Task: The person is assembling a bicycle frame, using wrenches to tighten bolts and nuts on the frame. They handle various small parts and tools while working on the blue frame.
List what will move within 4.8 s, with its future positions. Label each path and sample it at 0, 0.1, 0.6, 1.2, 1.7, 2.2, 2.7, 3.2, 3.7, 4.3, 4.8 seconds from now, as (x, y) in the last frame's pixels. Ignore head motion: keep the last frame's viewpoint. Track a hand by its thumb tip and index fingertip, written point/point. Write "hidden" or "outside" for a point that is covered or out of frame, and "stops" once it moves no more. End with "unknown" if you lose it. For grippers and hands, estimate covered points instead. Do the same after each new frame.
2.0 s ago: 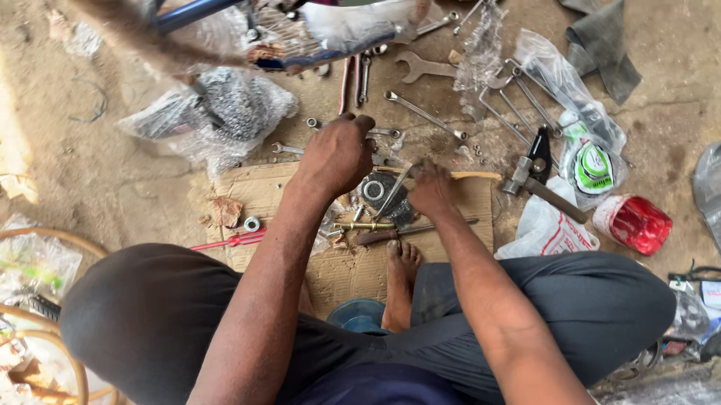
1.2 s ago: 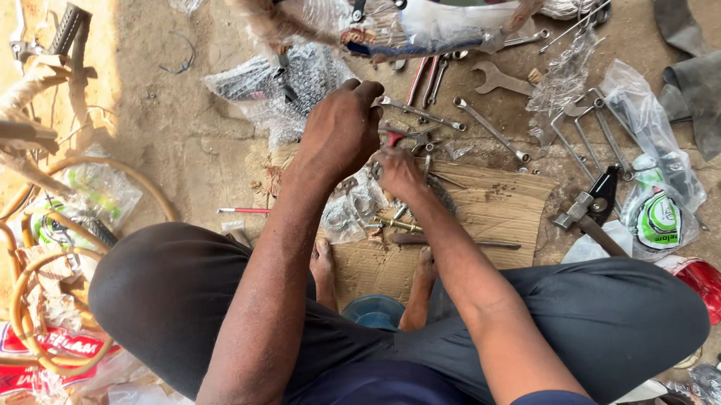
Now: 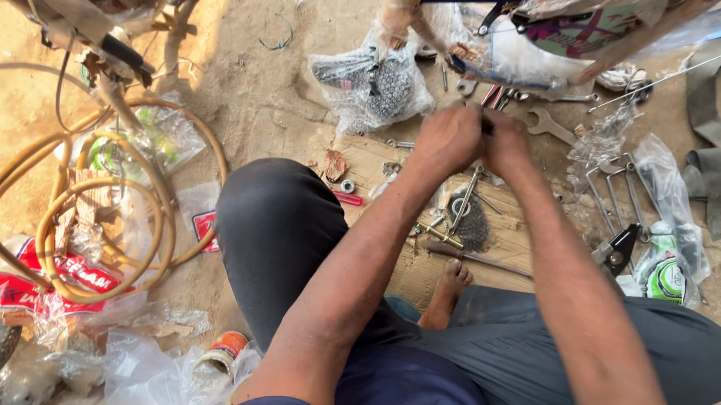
long double-ended ring spanner: (464, 202) (464, 202) (464, 202) (464, 202) (464, 202) (464, 202) (464, 202) (452, 196) (449, 201) (516, 186) (543, 186)
left hand: (479, 124)/(476, 113) (484, 149)/(496, 138) (467, 113)/(468, 97) (471, 99)/(473, 83) (483, 120)/(484, 108) (508, 114)/(508, 98) (526, 112)/(528, 100) (453, 10)/outside (430, 24)/(427, 13) (471, 24)/(466, 8) (461, 19)/(465, 6)
right hand: (470, 122)/(465, 124) (506, 154)/(501, 142) (534, 163)/(545, 146) (611, 141)/(621, 138) (617, 165)/(627, 156) (631, 164)/(639, 162) (532, 203)/(529, 179) (445, 198)/(452, 195) (452, 207)/(450, 205) (506, 169)/(500, 168) (534, 177)/(533, 165)

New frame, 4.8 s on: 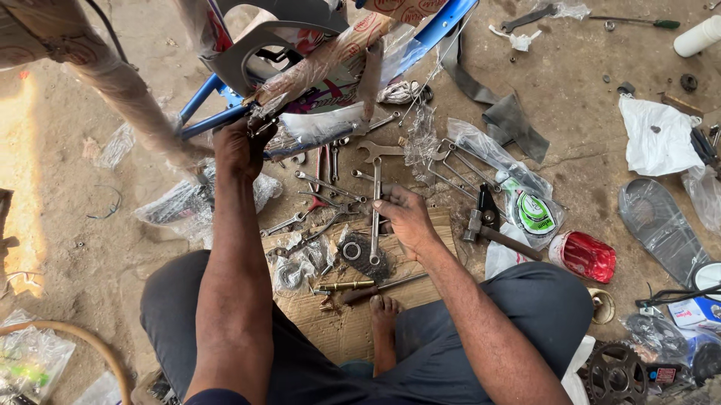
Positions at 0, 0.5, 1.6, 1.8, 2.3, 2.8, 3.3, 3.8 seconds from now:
long double-ended ring spanner: (376, 211) (373, 209) (291, 176) (305, 168) (280, 180) (320, 212) hidden hidden
left hand: (250, 120)/(248, 109) (263, 128)/(267, 124) (304, 152)/(310, 145) (306, 148)/(312, 140) (313, 156)/(322, 159) (318, 161)/(334, 151) (309, 134)/(308, 142) (310, 162)/(300, 154)
right hand: (376, 203)/(372, 194) (373, 205)/(371, 190) (296, 162)/(296, 164) (306, 154)/(308, 160) (287, 168)/(285, 170) (324, 206)/(322, 193) (307, 189)/(308, 181) (358, 125)/(357, 121)

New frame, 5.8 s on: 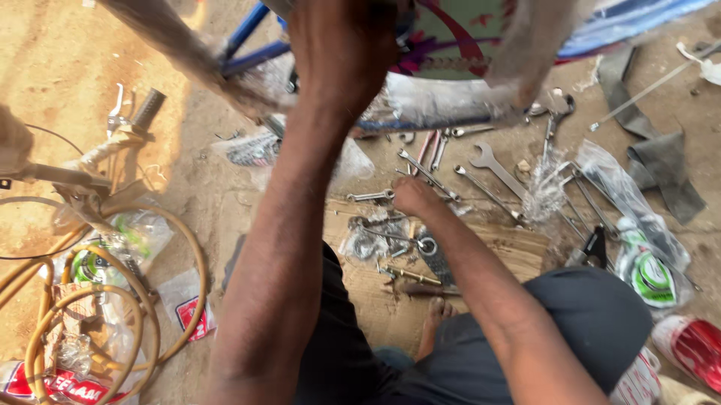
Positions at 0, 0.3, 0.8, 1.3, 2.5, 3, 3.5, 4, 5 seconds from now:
small silver combination wrench: (371, 197) (378, 201) (391, 210) (407, 219) (410, 147) (409, 144) (408, 147) (408, 149) (472, 189)
left hand: (376, 8)/(374, 7) (418, 41)/(420, 11) (444, 105)/(459, 79) (443, 142)/(466, 114) (410, 152)/(420, 159) (403, 153)/(413, 162) (370, 141)/(365, 150) (415, 161)/(420, 133) (414, 158)/(420, 141)
right hand: (401, 194)/(397, 190) (343, 174)/(349, 169) (360, 186)/(364, 182) (402, 224)/(402, 218) (412, 164)/(405, 167) (407, 153)/(404, 154) (345, 111)/(339, 116) (406, 162)/(403, 166) (463, 183)/(458, 180)

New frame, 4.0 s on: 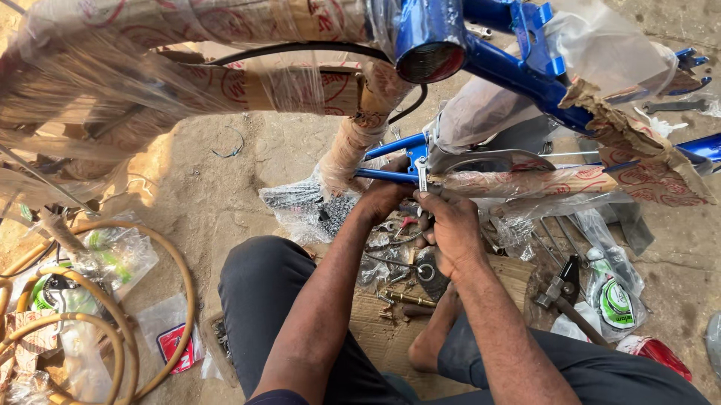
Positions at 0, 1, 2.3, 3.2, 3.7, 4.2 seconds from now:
small silver combination wrench: (422, 183) (478, 223) (417, 192) (428, 227) (435, 249) (409, 219)
left hand: (425, 193)/(428, 167) (421, 190)/(425, 173) (421, 119)/(430, 109) (415, 152)/(416, 131) (415, 195)/(413, 179) (424, 203)/(412, 195)
right hand: (422, 196)/(417, 199) (472, 218)/(464, 214) (406, 183)/(405, 184) (402, 171)/(399, 183) (439, 253)/(427, 245) (415, 230)/(401, 234)

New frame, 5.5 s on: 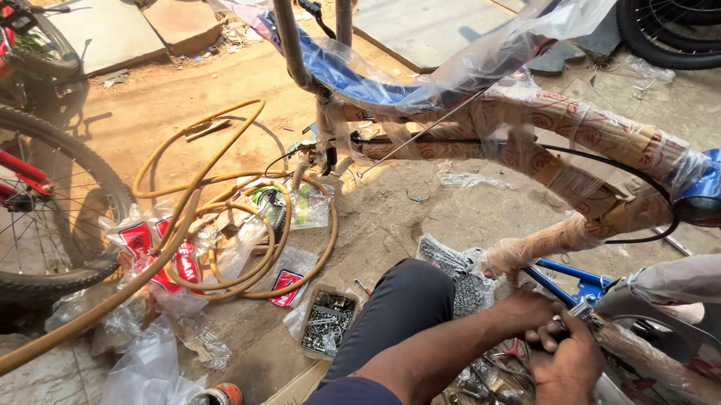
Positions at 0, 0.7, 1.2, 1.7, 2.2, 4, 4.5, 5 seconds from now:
small silver combination wrench: (571, 316) (540, 259) (561, 294) (558, 271) (551, 290) (568, 328) (549, 307) (562, 280)
left hand: (556, 341)/(558, 322) (556, 325)/(559, 306) (558, 326)/(560, 312) (564, 330)/(566, 313) (569, 346)/(572, 327) (550, 347)/(545, 336) (558, 352)/(562, 332) (545, 331)/(558, 312)
right hand: (565, 313)/(556, 309) (538, 249)/(529, 249) (568, 290)/(561, 286) (562, 267)/(551, 265) (568, 285)/(561, 285) (568, 343)/(558, 339) (550, 307)/(542, 310) (561, 276)/(549, 274)

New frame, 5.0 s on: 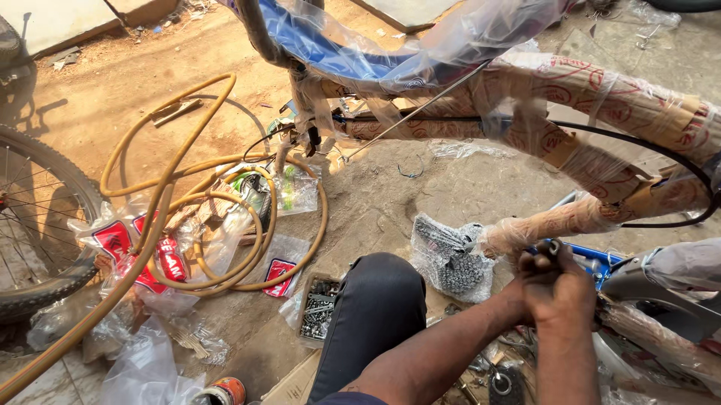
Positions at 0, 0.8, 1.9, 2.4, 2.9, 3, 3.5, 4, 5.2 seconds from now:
small silver combination wrench: (563, 252) (577, 305) (562, 262) (564, 263) (553, 267) (566, 259) (565, 260) (562, 260) (552, 255)
left hand: (544, 301)/(558, 282) (551, 327)/(550, 311) (502, 270)/(508, 263) (551, 298)/(547, 283) (549, 303)/(545, 297) (552, 300)/(550, 295) (553, 303)/(531, 281) (539, 290)/(534, 283) (544, 301)/(540, 291)
right hand: (562, 249)/(550, 247) (576, 317)/(561, 309) (548, 257)/(534, 256) (549, 258)/(538, 256) (555, 262)/(540, 260) (551, 247)/(537, 247) (547, 250)/(534, 247) (548, 254)/(535, 251) (547, 262)/(534, 259)

